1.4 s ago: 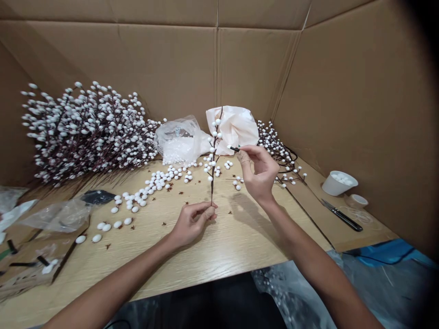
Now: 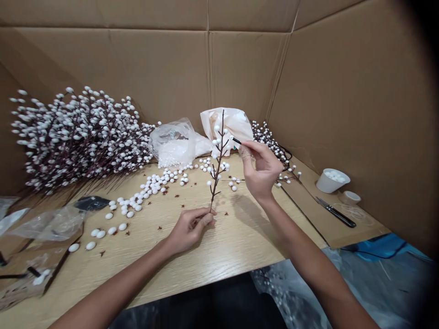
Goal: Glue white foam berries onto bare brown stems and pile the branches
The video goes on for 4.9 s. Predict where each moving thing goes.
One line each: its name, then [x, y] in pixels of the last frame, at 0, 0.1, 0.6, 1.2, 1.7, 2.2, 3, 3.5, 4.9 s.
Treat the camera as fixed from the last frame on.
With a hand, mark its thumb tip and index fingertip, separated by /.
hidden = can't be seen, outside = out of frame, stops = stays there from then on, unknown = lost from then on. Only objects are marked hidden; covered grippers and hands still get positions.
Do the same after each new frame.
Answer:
brown stem with white berries: [219, 163] [220, 163] [231, 171] [233, 171] [233, 171] [231, 170] [234, 172] [234, 173] [226, 166]
short black glue applicator stick: [237, 141] [240, 139] [287, 119] [283, 121] [280, 121] [285, 120] [286, 123] [287, 122] [301, 156]
right hand: [244, 151]/[241, 145] [247, 149]/[245, 143] [289, 134]/[291, 122] [287, 133]/[284, 123] [285, 134]/[282, 125] [288, 133]/[289, 123] [290, 132]/[289, 125] [291, 132]/[291, 125] [302, 157]/[301, 152]

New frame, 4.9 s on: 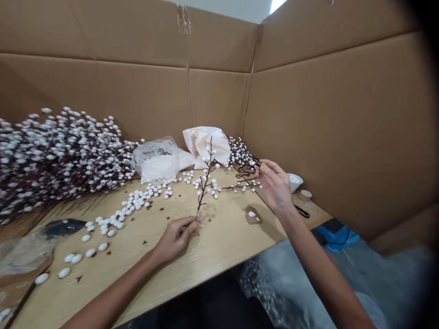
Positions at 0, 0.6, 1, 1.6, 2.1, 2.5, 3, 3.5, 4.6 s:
brown stem with white berries: [207, 177] [209, 175] [211, 177] [195, 173] [182, 165] [162, 164] [111, 116] [76, 66] [123, 68]
short black glue applicator stick: [259, 165] [264, 217] [264, 217] [263, 220] stops
left hand: [198, 223]/[202, 226] [199, 224]/[203, 224] [200, 225]/[203, 224] [195, 221]/[200, 222] [185, 215]/[189, 222] [167, 195]/[171, 197] [133, 168]/[135, 174] [127, 128]/[131, 140] [154, 136]/[152, 139]
right hand: [261, 166]/[261, 163] [268, 215]/[268, 218] [267, 215]/[265, 218] [226, 212]/[223, 207] [180, 207]/[182, 210] [166, 208]/[168, 211] [142, 198]/[142, 205] [144, 214]/[145, 211] [166, 117]/[164, 111]

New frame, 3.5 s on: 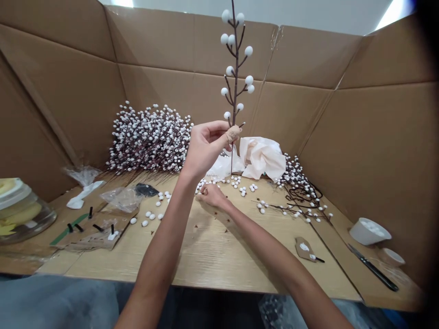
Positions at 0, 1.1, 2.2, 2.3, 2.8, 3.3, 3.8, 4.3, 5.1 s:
brown stem with white berries: [236, 80] [268, 83] [272, 80] [272, 79] [269, 80] [264, 84] [237, 93] [243, 92] [189, 107]
white foam berry: hidden [279, 125] [271, 130] [270, 131] [264, 133] [264, 130] [247, 119] [236, 115] [191, 141]
left hand: [246, 129]/[241, 138] [266, 140]/[260, 141] [266, 140]/[260, 146] [266, 140]/[260, 145] [260, 141]/[260, 142] [267, 137]/[258, 145] [247, 130]/[245, 133] [222, 127]/[224, 120] [199, 108]/[199, 113]
right hand: [199, 197]/[200, 195] [284, 126]/[280, 120] [276, 132]/[272, 128] [274, 133]/[271, 129] [266, 132]/[262, 130] [271, 130]/[263, 126] [241, 164]/[236, 164] [233, 163]/[232, 160] [206, 176]/[205, 177]

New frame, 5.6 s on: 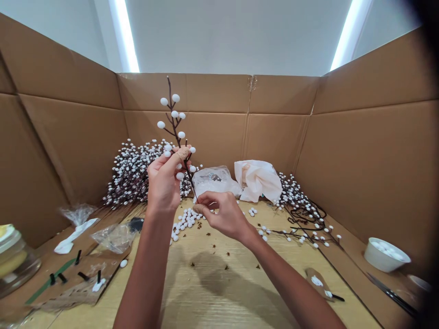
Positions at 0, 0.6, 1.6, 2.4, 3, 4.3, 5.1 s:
brown stem with white berries: [180, 146] [212, 151] [235, 164] [235, 161] [233, 164] [232, 165] [201, 155]
white foam berry: [180, 176] [219, 181] hidden [236, 198] [229, 197] [229, 196] [201, 180]
white foam berry: hidden hidden [258, 172] [250, 161] [244, 167] [240, 168] [209, 147]
left hand: [191, 150]/[187, 150] [221, 161]/[218, 161] [245, 174]/[241, 175] [245, 173]/[239, 173] [243, 176]/[237, 176] [243, 176]/[237, 178] [208, 156]/[209, 156]
right hand: [196, 208]/[194, 210] [240, 200]/[237, 208] [261, 174]/[255, 171] [257, 156]/[242, 154] [249, 161]/[236, 160] [242, 168]/[238, 163] [206, 227]/[211, 225]

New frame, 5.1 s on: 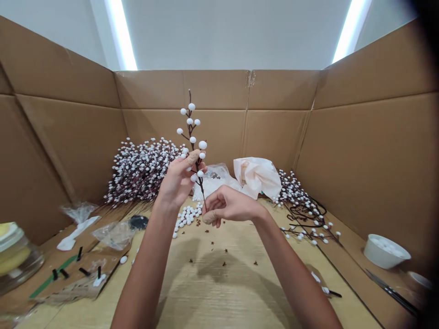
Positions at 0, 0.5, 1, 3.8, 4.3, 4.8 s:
brown stem with white berries: [194, 153] [195, 147] [180, 159] [164, 174] [166, 169] [145, 182]
white foam berry: [194, 178] [196, 171] [197, 183] [181, 207] [184, 209] [159, 232]
white foam berry: [202, 145] [200, 141] hidden [151, 173] [153, 173] [131, 189]
left hand: [200, 154]/[202, 154] [175, 143]/[199, 145] [170, 146]/[170, 143] [157, 146]/[161, 151] [163, 146]/[165, 153] [147, 156]/[149, 165]

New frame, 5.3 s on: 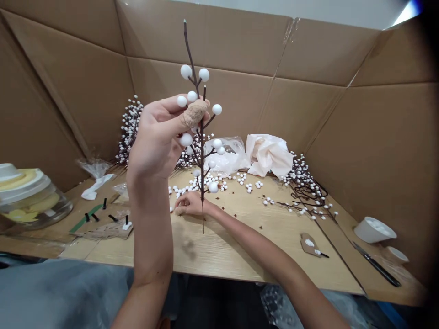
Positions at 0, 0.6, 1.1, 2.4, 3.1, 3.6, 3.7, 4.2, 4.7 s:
brown stem with white berries: [202, 133] [252, 162] [264, 162] [254, 163] [256, 163] [251, 169] [248, 169] [240, 158] [195, 138]
white foam berry: [213, 187] [258, 193] [267, 191] [251, 189] [256, 189] [257, 192] [254, 192] [245, 185] hidden
white foam berry: [186, 140] [243, 153] hidden hidden hidden hidden hidden hidden hidden
white foam berry: hidden [286, 126] [305, 126] [283, 135] [279, 133] [263, 139] [259, 139] [245, 137] [199, 120]
left hand: [212, 101]/[210, 116] [271, 134]/[269, 133] [284, 142]/[278, 140] [278, 148]/[274, 144] [280, 147]/[276, 143] [264, 131]/[259, 124] [260, 129]/[256, 126] [251, 117]/[243, 117] [203, 91]/[193, 95]
right hand: [177, 214]/[177, 211] [293, 125]/[284, 120] [316, 119]/[305, 128] [291, 133]/[281, 135] [287, 128]/[279, 133] [268, 138]/[263, 138] [263, 140]/[260, 140] [275, 129]/[257, 141] [186, 204]/[184, 203]

